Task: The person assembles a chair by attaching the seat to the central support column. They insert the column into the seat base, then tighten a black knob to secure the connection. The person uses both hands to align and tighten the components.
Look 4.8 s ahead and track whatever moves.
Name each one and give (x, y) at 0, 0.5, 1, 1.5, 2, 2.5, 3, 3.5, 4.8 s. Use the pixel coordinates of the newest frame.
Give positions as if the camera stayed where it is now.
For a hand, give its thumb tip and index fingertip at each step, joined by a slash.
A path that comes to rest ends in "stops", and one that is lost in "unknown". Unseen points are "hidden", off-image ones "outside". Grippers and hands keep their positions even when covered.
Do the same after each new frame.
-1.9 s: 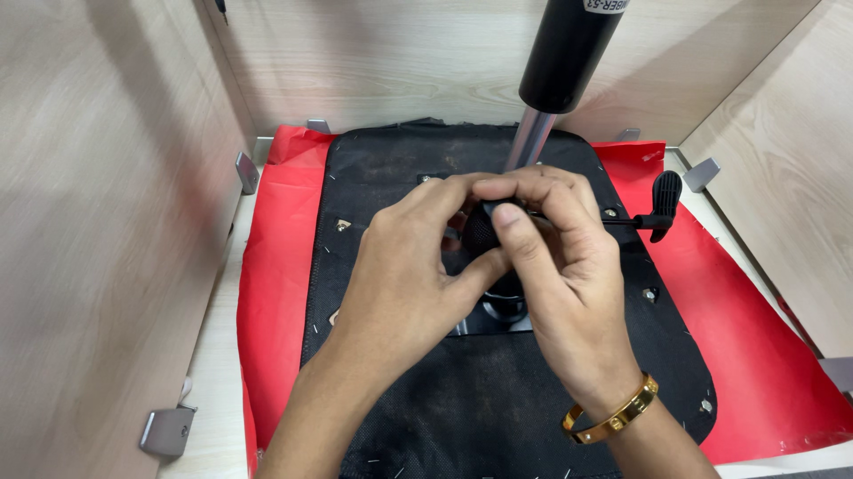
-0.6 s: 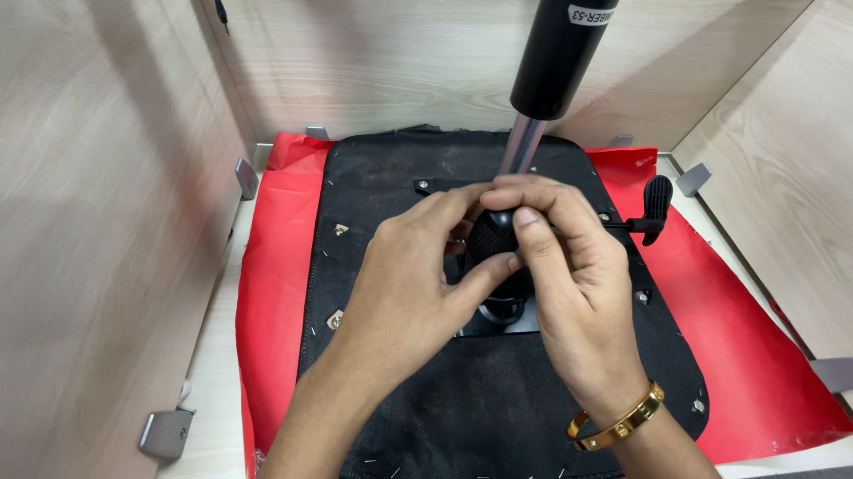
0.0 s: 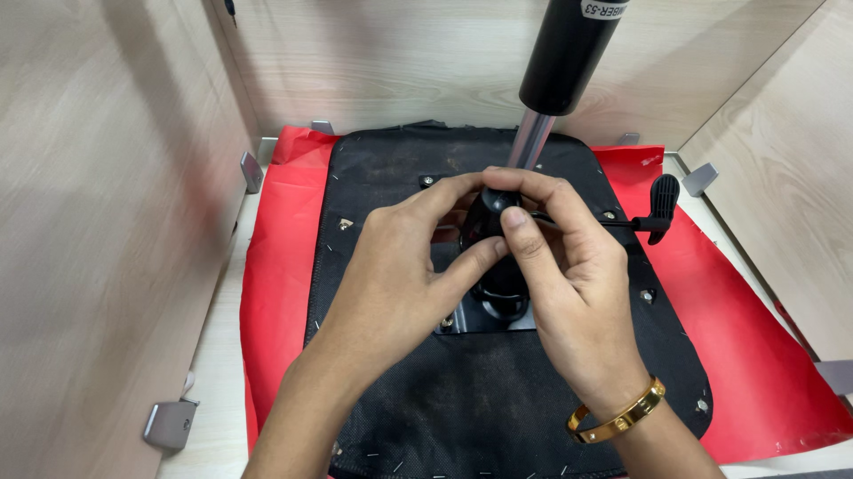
black-handled screwdriver: (485, 234) (494, 236) (494, 234) (488, 233) (484, 247) (513, 248) (566, 260) (549, 278) (581, 292)
left hand: (515, 242)/(493, 178) (518, 249)/(499, 190) (513, 250)/(495, 193) (507, 257)/(494, 187) (507, 258)/(495, 200) (528, 258)/(495, 175) (462, 329)/(456, 317) (457, 321)/(448, 318) (449, 318)/(443, 302)
right hand: (509, 216)/(489, 185) (521, 215)/(500, 197) (484, 229)/(508, 204) (501, 229)/(502, 196) (504, 225)/(500, 212) (501, 237)/(507, 205) (579, 216)/(593, 199) (564, 234)/(574, 219) (604, 255)/(619, 243)

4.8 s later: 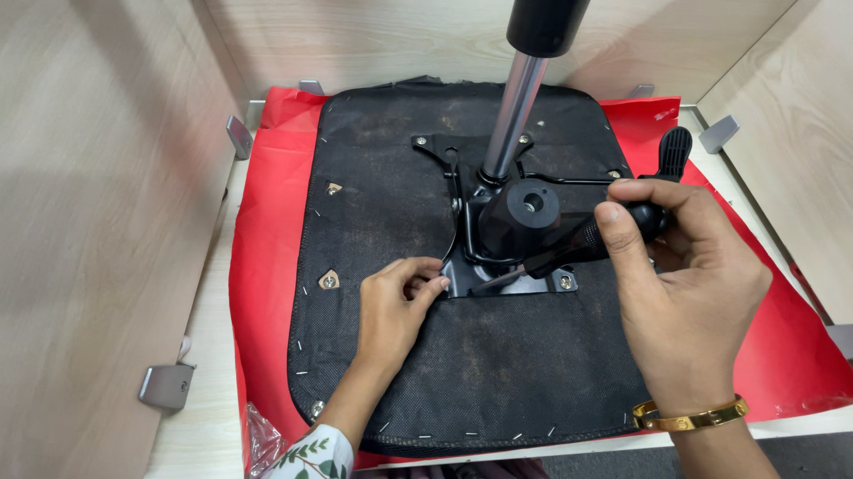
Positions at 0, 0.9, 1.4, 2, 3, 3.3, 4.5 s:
black-handled screwdriver: (576, 245) (688, 225) (677, 230) (651, 217) (629, 192) (633, 186) (649, 181)
left hand: (445, 278)/(439, 263) (447, 280)/(443, 275) (448, 287)/(444, 271) (465, 268)/(455, 254) (643, 231)/(611, 180) (647, 231)/(608, 183) (649, 220)/(632, 174)
right hand: (602, 203)/(620, 190) (728, 180)/(754, 166) (704, 190)/(729, 175) (666, 184)/(684, 147) (658, 175)/(645, 133) (672, 157)/(649, 130) (696, 145)/(663, 129)

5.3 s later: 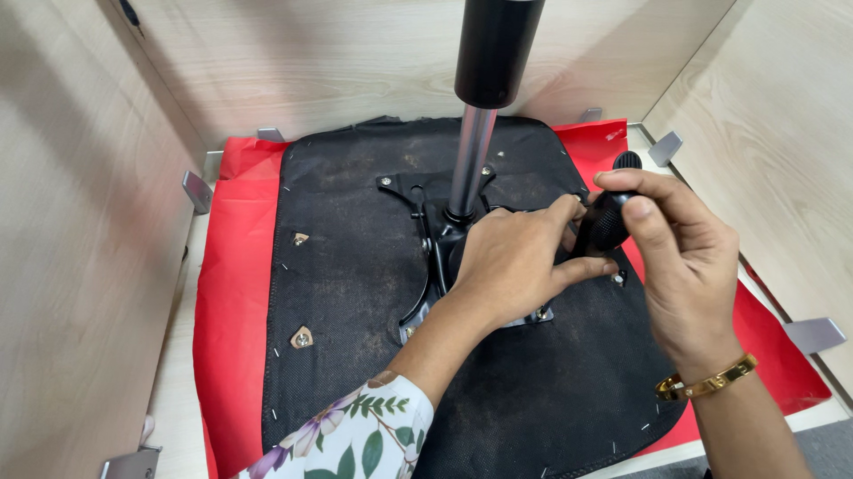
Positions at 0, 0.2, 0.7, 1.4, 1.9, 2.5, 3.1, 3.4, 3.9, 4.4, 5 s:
black-handled screwdriver: (600, 232) (598, 236) (600, 233) (604, 235) (600, 231) (602, 237) (603, 233) (600, 240) (590, 236) (584, 246) (596, 235)
left hand: (618, 275)/(578, 219) (619, 277)/(583, 226) (618, 280)/(579, 253) (622, 286)/(595, 241) (619, 287)/(583, 224) (619, 289)/(578, 246) (614, 290)/(577, 253) (613, 291)/(577, 253) (613, 294)/(569, 261) (612, 285)/(573, 259) (609, 287)/(578, 259)
right hand: (629, 200)/(609, 182) (618, 203)/(618, 186) (635, 197)/(609, 190) (624, 198)/(621, 180) (641, 195)/(615, 181) (629, 202)/(619, 190) (650, 202)/(607, 194) (632, 201)/(613, 195) (630, 204)/(593, 194) (591, 220)/(606, 200) (630, 208)/(611, 193)

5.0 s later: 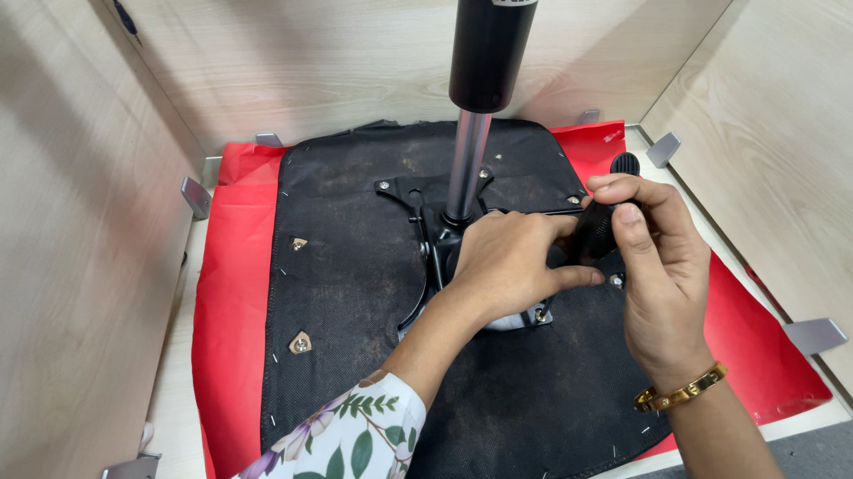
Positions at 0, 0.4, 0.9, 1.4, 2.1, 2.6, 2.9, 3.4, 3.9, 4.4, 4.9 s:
black-handled screwdriver: (592, 237) (591, 243) (606, 236) (598, 245) (602, 236) (600, 232) (600, 228) (599, 235) (613, 242) (606, 239) (597, 243)
left hand: (606, 289)/(575, 261) (604, 289)/(574, 263) (599, 280)/(582, 251) (604, 288)/(579, 246) (602, 282)/(581, 244) (601, 274)/(580, 251) (603, 273)/(580, 245) (601, 279)/(576, 247) (595, 278)/(586, 250) (597, 287)/(581, 249) (601, 298)/(573, 271)
right hand: (625, 210)/(606, 195) (605, 211)/(605, 197) (645, 203)/(618, 192) (617, 211)/(613, 199) (644, 202)/(620, 192) (630, 200)/(613, 187) (642, 196)/(615, 185) (628, 199)/(613, 191) (672, 203)/(642, 187) (651, 202)/(620, 195) (616, 210)/(609, 201)

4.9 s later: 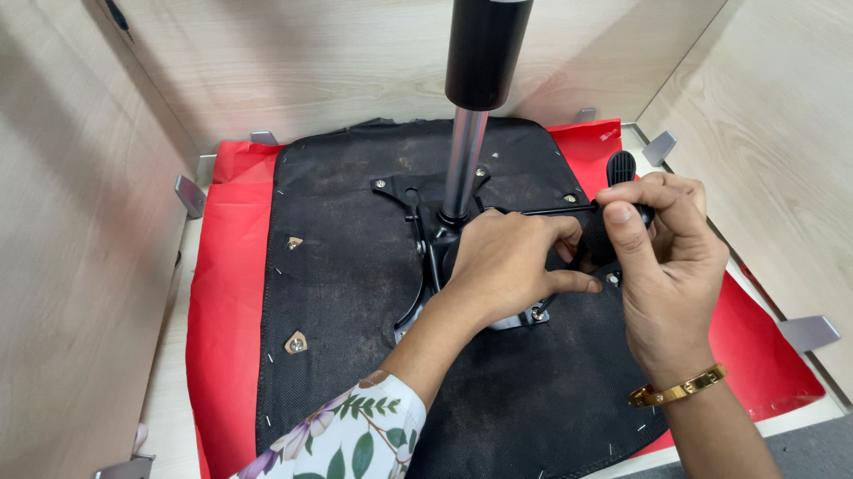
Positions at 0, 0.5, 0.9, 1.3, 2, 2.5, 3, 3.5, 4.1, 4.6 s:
left hand: (600, 296)/(571, 269) (599, 288)/(587, 247) (600, 289)/(569, 257) (598, 281)/(581, 251) (598, 291)/(574, 259) (608, 275)/(573, 245) (605, 286)/(578, 252) (603, 291)/(565, 262) (593, 288)/(582, 256) (595, 295)/(569, 265)
right hand: (615, 208)/(609, 199) (642, 198)/(621, 179) (639, 204)/(610, 199) (627, 196)/(612, 184) (625, 209)/(616, 189) (629, 200)/(620, 186) (631, 208)/(623, 189) (622, 208)/(607, 200) (665, 211)/(643, 217) (641, 209)/(631, 215)

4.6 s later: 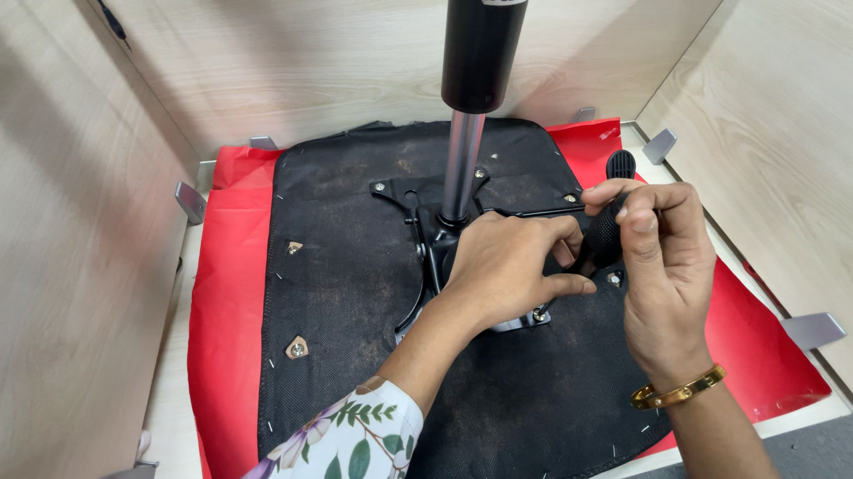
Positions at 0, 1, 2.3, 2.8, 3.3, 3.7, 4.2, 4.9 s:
black-handled screwdriver: (600, 241) (597, 238) (601, 241) (616, 240) (615, 241) (607, 236) (612, 232) (632, 230)
left hand: (592, 296)/(565, 266) (586, 289)/(569, 256) (598, 306)/(567, 270) (590, 287)/(579, 257) (596, 294)/(573, 261) (594, 285)/(591, 240) (627, 251)/(633, 193) (663, 250)/(638, 155)
right hand: (634, 209)/(625, 216) (619, 212)/(621, 195) (633, 203)/(616, 197) (678, 199)/(654, 186) (666, 204)/(648, 189) (647, 205)/(627, 192) (666, 200)/(633, 189) (679, 196)/(657, 185)

